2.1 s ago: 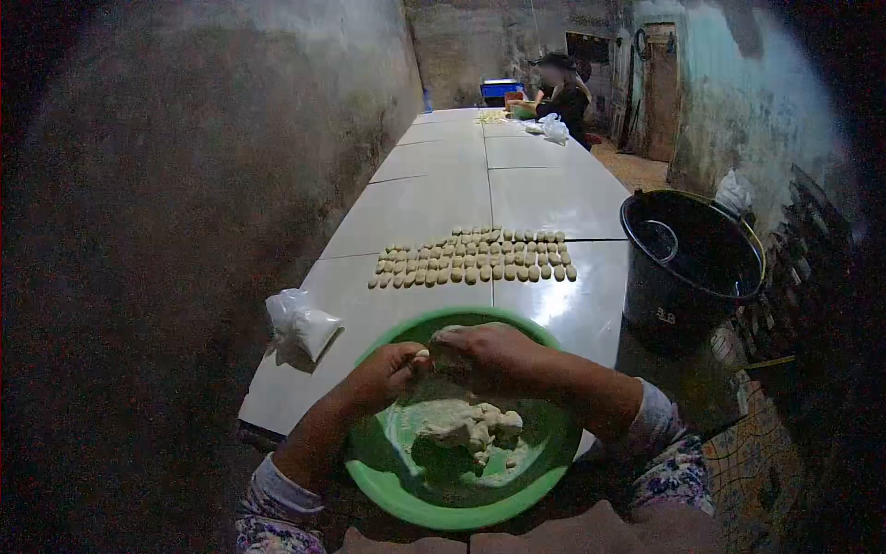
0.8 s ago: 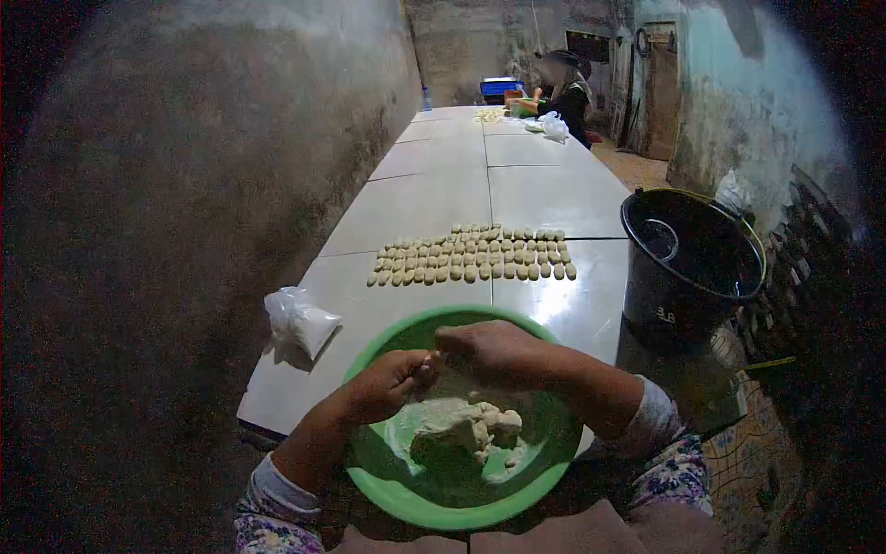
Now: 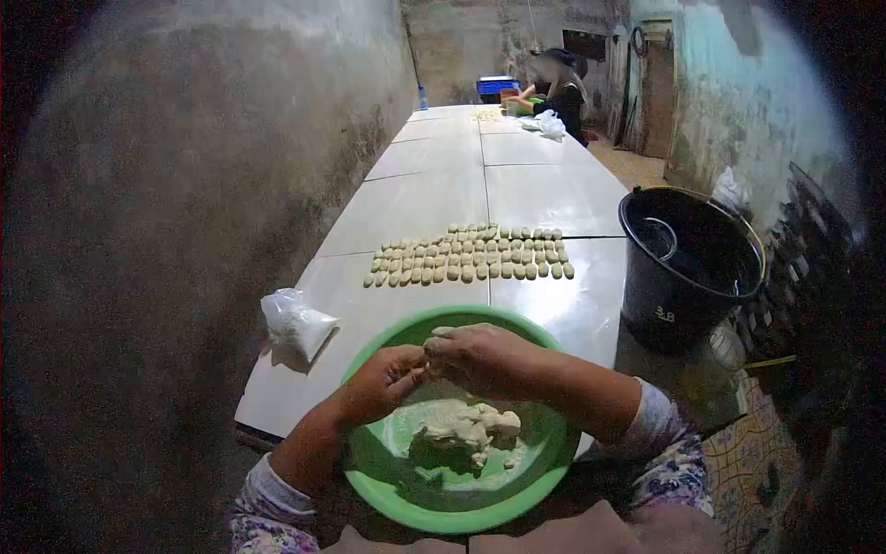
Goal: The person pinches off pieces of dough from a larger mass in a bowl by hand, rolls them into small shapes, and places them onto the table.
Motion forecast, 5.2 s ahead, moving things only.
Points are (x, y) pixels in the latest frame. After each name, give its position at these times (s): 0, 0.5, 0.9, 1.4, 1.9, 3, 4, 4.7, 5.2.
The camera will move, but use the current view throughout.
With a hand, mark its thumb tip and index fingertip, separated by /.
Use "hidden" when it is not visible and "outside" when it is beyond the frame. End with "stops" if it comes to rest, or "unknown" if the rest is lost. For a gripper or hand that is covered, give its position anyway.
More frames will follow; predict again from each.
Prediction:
small oval dough piece: (426, 364) (426, 365) (429, 362) (427, 361) (421, 359) (422, 359) (423, 343) (421, 350) (431, 355)
left hand: (430, 367)/(435, 363) (434, 375)/(446, 376) (427, 365)/(432, 371) (430, 369)/(433, 380) (421, 362)/(437, 376) (419, 373)/(432, 384) (420, 346)/(418, 362) (426, 362)/(431, 369) (429, 359)/(432, 371)
right hand: (441, 369)/(440, 355) (445, 378)/(429, 356) (443, 372)/(438, 341) (444, 365)/(438, 348) (444, 366)/(432, 349) (459, 374)/(427, 353) (444, 340)/(433, 333) (445, 354)/(430, 347) (444, 355)/(440, 340)

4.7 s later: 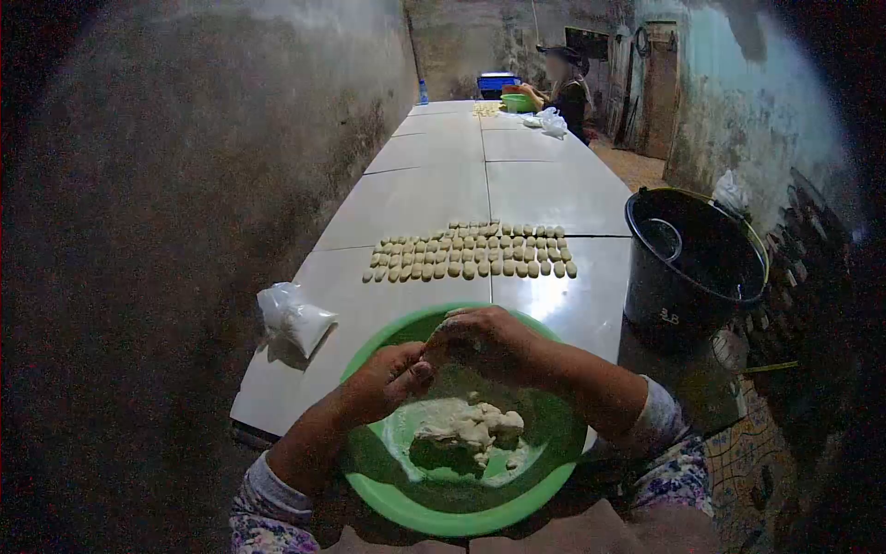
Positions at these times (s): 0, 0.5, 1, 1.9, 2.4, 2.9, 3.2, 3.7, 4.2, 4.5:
left hand: (430, 361)/(434, 368) (434, 358)/(435, 370) (428, 354)/(425, 374) (430, 355)/(437, 353) (430, 355)/(439, 353) (433, 352)/(438, 356) (421, 348)/(435, 357) (430, 352)/(432, 359) (426, 345)/(434, 347) (427, 344)/(435, 350)
right hand: (449, 353)/(434, 346) (449, 354)/(444, 338) (444, 347)/(434, 332) (456, 349)/(439, 338) (448, 352)/(437, 343) (444, 339)/(443, 334) (450, 351)/(435, 339) (451, 348)/(437, 336) (447, 348)/(435, 334) (452, 340)/(449, 335)

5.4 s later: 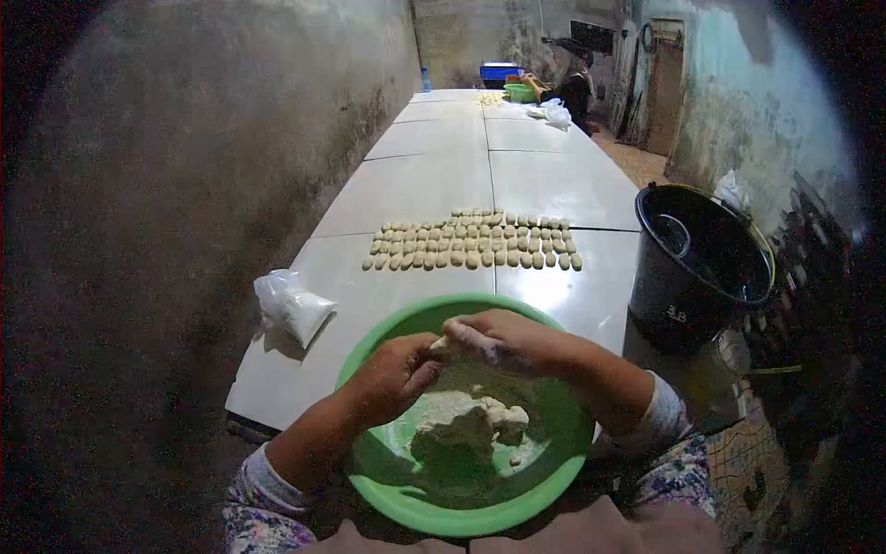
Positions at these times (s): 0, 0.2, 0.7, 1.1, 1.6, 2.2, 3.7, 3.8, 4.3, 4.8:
green plastic bowl: (465, 414) (465, 414) (465, 414) (465, 414) (468, 387) (458, 372) (461, 362) stops
large dough mass: (457, 425) (457, 425) (457, 425) (457, 425) (457, 425) (457, 425) (467, 382) (459, 386) (456, 379) (445, 392)
small oval dough piece: (440, 343) (445, 342) (440, 340) (448, 314) (516, 196) (509, 209) stops
left hand: (437, 364)/(446, 354) (440, 344)/(453, 354) (438, 344)/(441, 352) (428, 345)/(428, 310) (380, 293)/(384, 285) (368, 276)/(392, 282) (450, 400)/(441, 333) (456, 403)/(436, 324) (450, 391)/(453, 369) (445, 393)/(444, 375)
right hand: (445, 332)/(452, 342) (447, 343)/(449, 343) (453, 339)/(452, 331) (465, 326)/(460, 309) (514, 186)/(516, 185) (515, 195)/(517, 194) (454, 384)/(446, 373) (432, 388)/(421, 367) (461, 375)/(456, 347) (476, 366)/(460, 364)

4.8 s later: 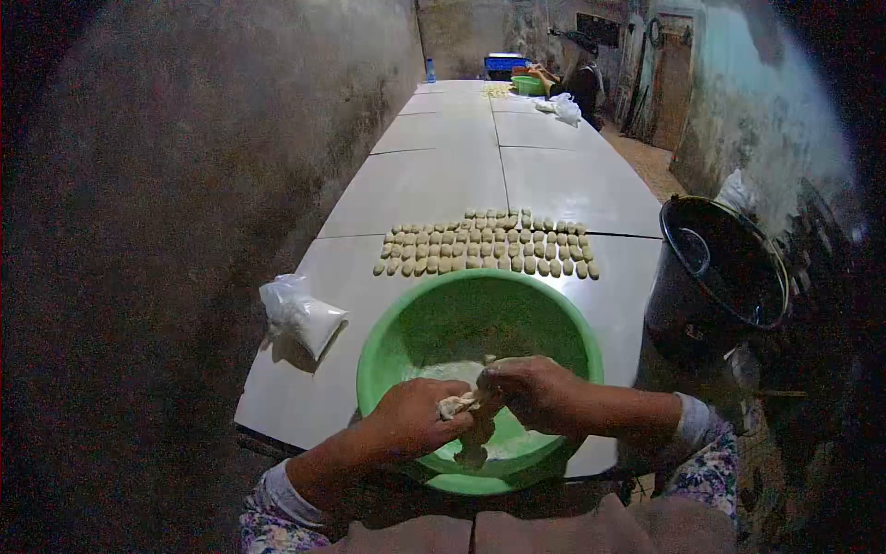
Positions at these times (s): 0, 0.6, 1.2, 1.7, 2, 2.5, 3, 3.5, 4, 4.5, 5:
large dough mass: (468, 413) (453, 439) (466, 419) stops
small oval dough piece: hidden (528, 322) (492, 300) (487, 304) (490, 313) (496, 323) (504, 324) (481, 295) (467, 301) (490, 294) (489, 303)
left hand: (471, 419)/(468, 398) (450, 445)/(450, 420) (487, 329)/(489, 299) (485, 318)/(481, 304) (493, 340)/(488, 313) (490, 331)/(485, 333) (494, 327)/(486, 334) (481, 279)/(475, 303) (450, 254)/(483, 278) (485, 292)/(507, 291) (496, 302)/(504, 318)
right hand: (503, 391)/(487, 389) (552, 330)/(534, 317) (502, 317)/(492, 315) (501, 331)/(486, 314) (506, 321)/(499, 308) (501, 332)/(505, 327) (511, 354)/(505, 345) (506, 367)/(499, 362) (500, 306)/(495, 285) (503, 307)/(503, 292) (501, 319)/(492, 295)

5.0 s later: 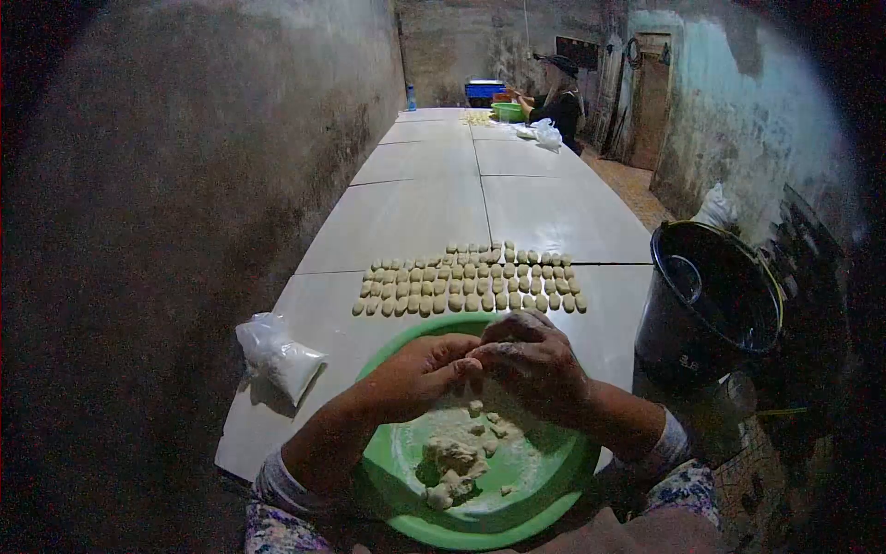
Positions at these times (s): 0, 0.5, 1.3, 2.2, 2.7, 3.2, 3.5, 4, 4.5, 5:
small oval dough piece: (475, 355) (469, 360) hidden hidden hidden (474, 342) (459, 310) (487, 332) (493, 329) (502, 336)
left hand: (482, 355)/(490, 369) (471, 342)/(493, 362) (341, 361)/(408, 285) (377, 370)/(468, 294) (354, 329)/(431, 276) (411, 287)/(489, 304) (414, 280)/(486, 290) (485, 330)/(495, 333) (489, 335)/(498, 349) (497, 342)/(504, 378)
right hand: (487, 370)/(478, 347) (483, 387)/(468, 339) (384, 440)/(368, 331) (485, 309)/(469, 243) (385, 328)/(416, 268) (515, 358)/(488, 313) (495, 348)/(466, 301) (508, 339)/(486, 280) (508, 352)/(511, 327) (502, 337)/(504, 329)

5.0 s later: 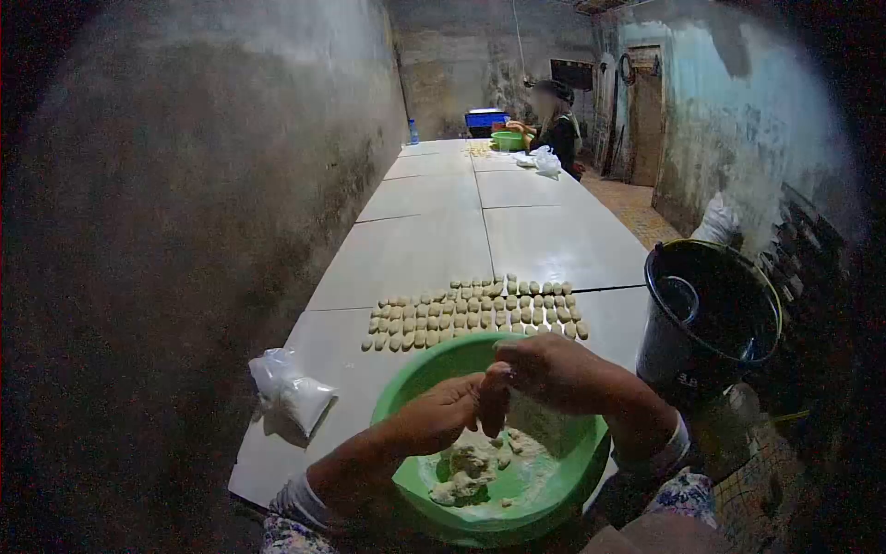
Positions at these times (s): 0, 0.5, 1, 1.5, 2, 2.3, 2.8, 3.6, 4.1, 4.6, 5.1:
small oval dough piece: (498, 368) (493, 365) (492, 364) (483, 359) (485, 362) (486, 360) (486, 358) (537, 270) (527, 268) (523, 273) (521, 274)
left hand: (492, 375)/(502, 407) (490, 373)/(499, 391) (487, 370)/(501, 396) (470, 361)/(490, 386) (488, 370)/(501, 379) (483, 377)/(499, 373) (481, 370)/(498, 366) (447, 358)/(432, 334) (427, 377)/(452, 336) (424, 370)/(444, 329) (425, 370)/(443, 329)
right hand: (497, 369)/(501, 362) (500, 351)/(499, 356) (503, 380)/(497, 364) (499, 336)/(479, 310) (496, 358)/(491, 352) (497, 346)/(496, 340) (493, 341)/(485, 348) (543, 259)/(536, 256) (530, 260)/(530, 260) (531, 261)/(527, 255) (521, 257)/(521, 256)

